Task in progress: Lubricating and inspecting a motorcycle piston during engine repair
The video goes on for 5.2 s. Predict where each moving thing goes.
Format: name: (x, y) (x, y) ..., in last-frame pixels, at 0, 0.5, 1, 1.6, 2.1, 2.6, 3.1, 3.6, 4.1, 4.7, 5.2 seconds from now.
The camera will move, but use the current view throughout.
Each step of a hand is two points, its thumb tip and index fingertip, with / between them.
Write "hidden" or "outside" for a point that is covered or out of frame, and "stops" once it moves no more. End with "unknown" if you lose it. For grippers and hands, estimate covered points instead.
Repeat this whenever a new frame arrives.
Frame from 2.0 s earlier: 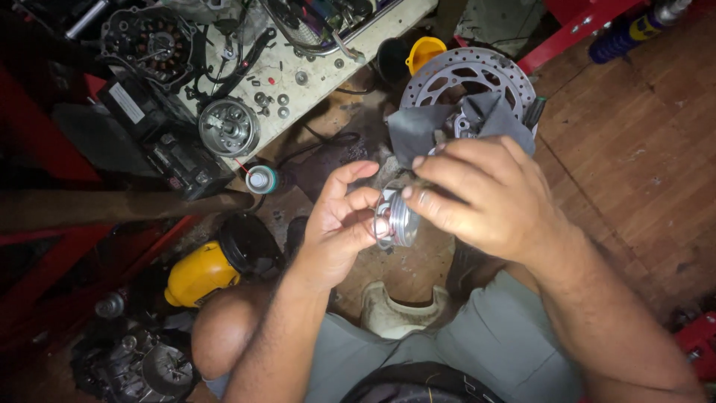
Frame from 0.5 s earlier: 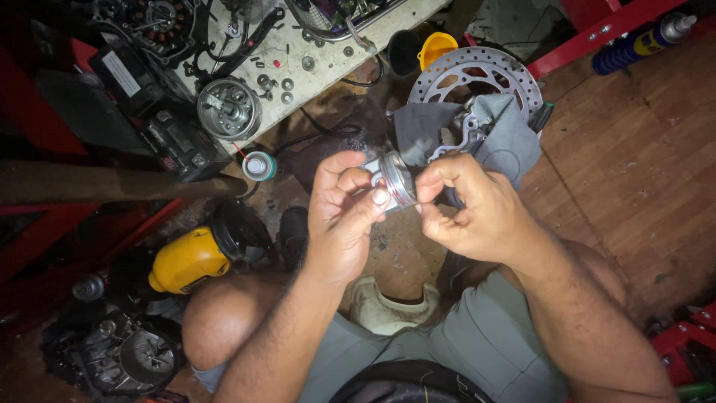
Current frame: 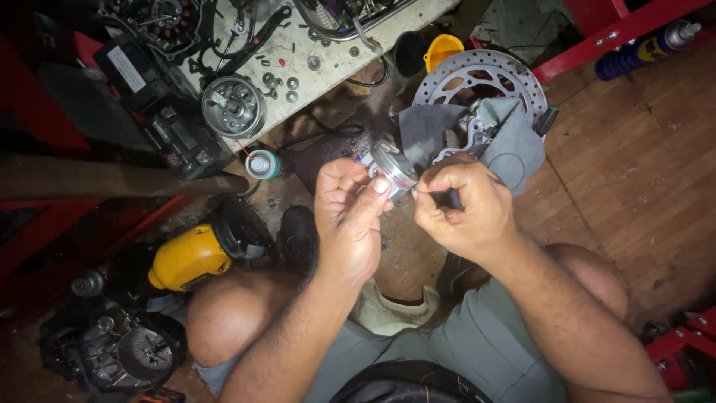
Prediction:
silver motorcycle piston: (389, 171) (390, 170) (405, 193) (403, 193) (421, 182) (417, 175) (412, 175) (384, 157) (383, 155) (390, 158) (389, 159)
thin metal piston ring: (398, 168) (399, 168) (415, 192) (413, 192) hidden hidden hidden hidden hidden hidden hidden
gray cloth rag: (514, 148) (514, 148) (514, 148) (514, 148) (514, 148) (514, 148) (514, 148) (514, 148) (514, 148) (534, 176) (514, 198)
left hand: (384, 183)/(357, 168) (388, 185)/(358, 166) (395, 200)/(378, 175) (395, 201)/(381, 170) (382, 212)/(372, 167) (419, 215)/(418, 180) (412, 200)/(409, 187) (373, 180)/(366, 163) (377, 179)/(367, 160) (389, 188)/(379, 165) (391, 186)/(377, 166)
right hand: (413, 186)/(431, 187) (417, 189)/(435, 179) (419, 220)/(414, 151) (414, 225)/(412, 150) (429, 219)/(430, 138) (426, 193)/(428, 141) (460, 170)/(440, 135) (513, 172)/(514, 158) (510, 187)/(516, 183) (554, 186)/(544, 183) (532, 172)/(527, 162)

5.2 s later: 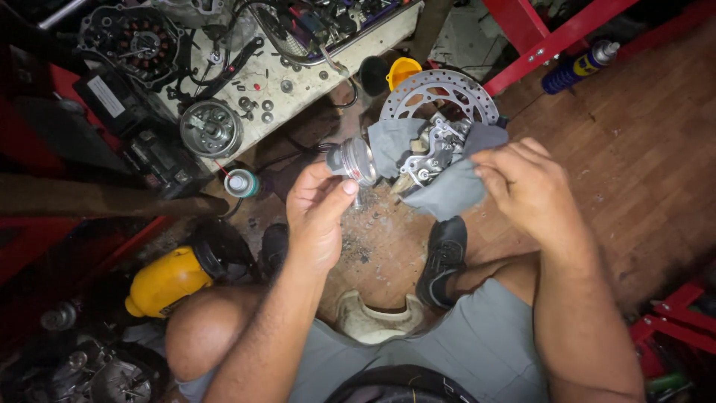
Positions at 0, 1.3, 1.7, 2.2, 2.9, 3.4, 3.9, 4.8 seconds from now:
silver motorcycle piston: (352, 161) (342, 158) (346, 163) (350, 164) (358, 173) (367, 185) (368, 192) (351, 167)
thin metal piston ring: hidden (340, 206) (349, 214) (350, 214) (357, 215) (372, 185) (369, 164) (361, 163)
gray cloth rag: (459, 182) (487, 148) stops
left hand: (356, 185)/(343, 168) (353, 191)/(335, 169) (354, 190)/(340, 171) (354, 192)/(340, 169) (369, 197)/(357, 179) (361, 201)/(361, 186) (351, 196)/(354, 183) (348, 179)/(340, 175)
right hand: (482, 167)/(476, 158) (365, 198)/(388, 196) (361, 203)/(382, 197) (360, 205)/(379, 199) (369, 194)/(359, 188) (391, 174)/(390, 157) (398, 179)/(396, 178) (374, 192)/(388, 176)

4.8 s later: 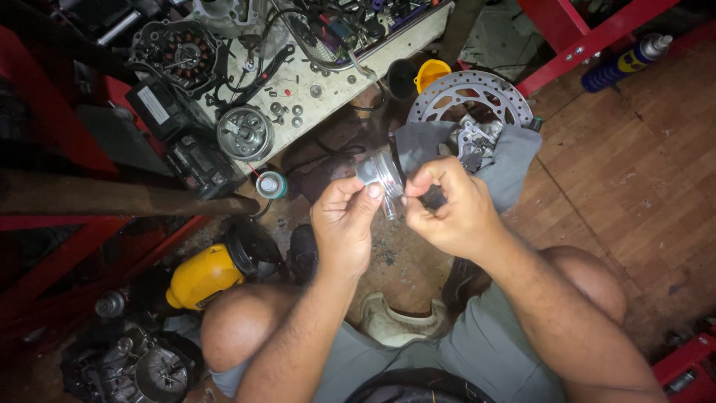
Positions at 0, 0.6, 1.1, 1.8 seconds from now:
silver motorcycle piston: (380, 175) (376, 172) (396, 189) (399, 188)
thin metal piston ring: (392, 172) (386, 171) (406, 190) hidden
left hand: (378, 187)/(370, 183) (379, 185)/(369, 182) (385, 199)/(382, 188) (385, 202)/(382, 189)
right hand: (404, 201)/(419, 185) (402, 191)/(412, 187) (407, 221)/(406, 155) (437, 205)/(442, 130)

